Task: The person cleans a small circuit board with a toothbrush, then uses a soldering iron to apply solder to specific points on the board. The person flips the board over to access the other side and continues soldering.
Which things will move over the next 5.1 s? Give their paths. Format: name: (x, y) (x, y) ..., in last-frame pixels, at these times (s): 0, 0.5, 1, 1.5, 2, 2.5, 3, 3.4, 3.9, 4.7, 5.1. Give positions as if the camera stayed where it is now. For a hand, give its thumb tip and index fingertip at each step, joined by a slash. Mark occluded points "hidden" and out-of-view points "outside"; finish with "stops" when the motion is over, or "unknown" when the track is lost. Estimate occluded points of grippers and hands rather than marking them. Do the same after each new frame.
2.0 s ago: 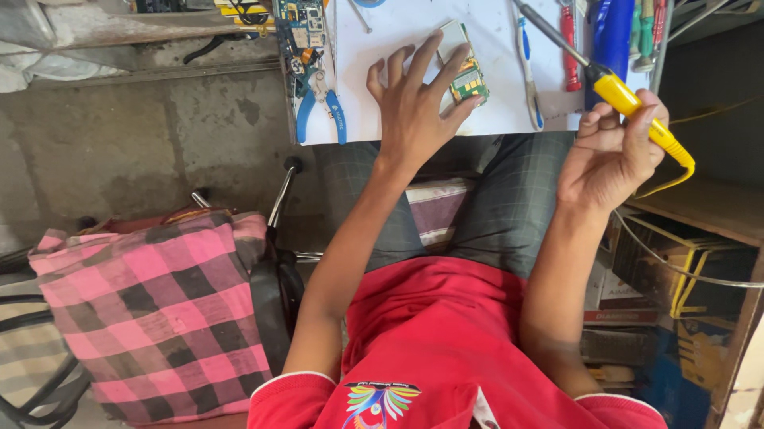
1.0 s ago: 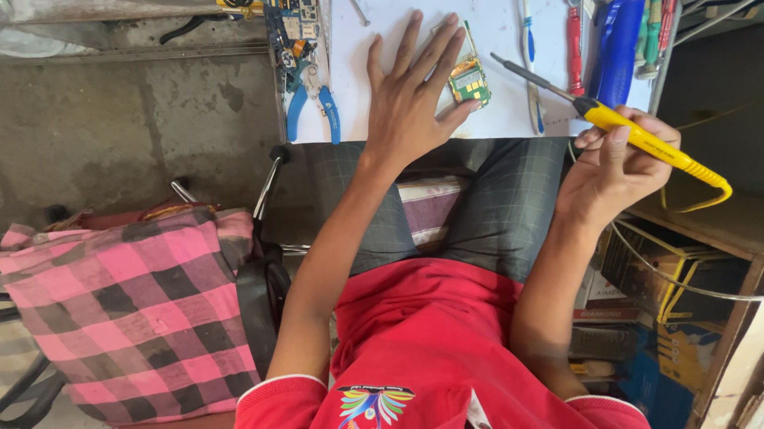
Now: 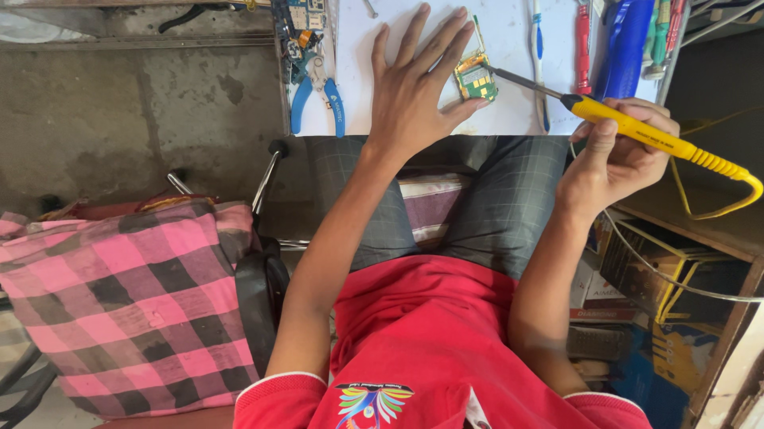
yellow soldering iron: (610, 118) (602, 122) (591, 124) (584, 121) (578, 119) (581, 115) (580, 112) (580, 109) (578, 111) (581, 115) (581, 117)
right hand: (607, 118)/(625, 115) (597, 116)/(620, 112) (578, 115)/(606, 108) (562, 112)/(592, 104) (554, 108)/(585, 102) (560, 101)/(590, 93) (560, 98)/(590, 93) (559, 95)/(589, 87) (556, 95)/(586, 90) (561, 98)/(593, 93) (561, 100)/(592, 95)

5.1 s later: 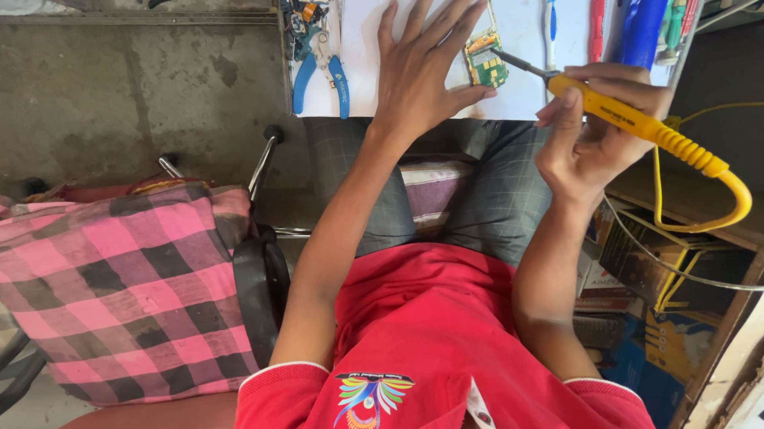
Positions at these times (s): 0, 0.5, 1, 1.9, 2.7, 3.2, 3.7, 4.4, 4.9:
right hand: (571, 85)/(604, 80) (569, 86)/(601, 82) (571, 89)/(604, 85) (564, 91)/(598, 86) (561, 88)/(596, 82) (560, 81)/(590, 73) (561, 87)/(593, 78) (562, 88)/(595, 84) (556, 82)/(589, 74)

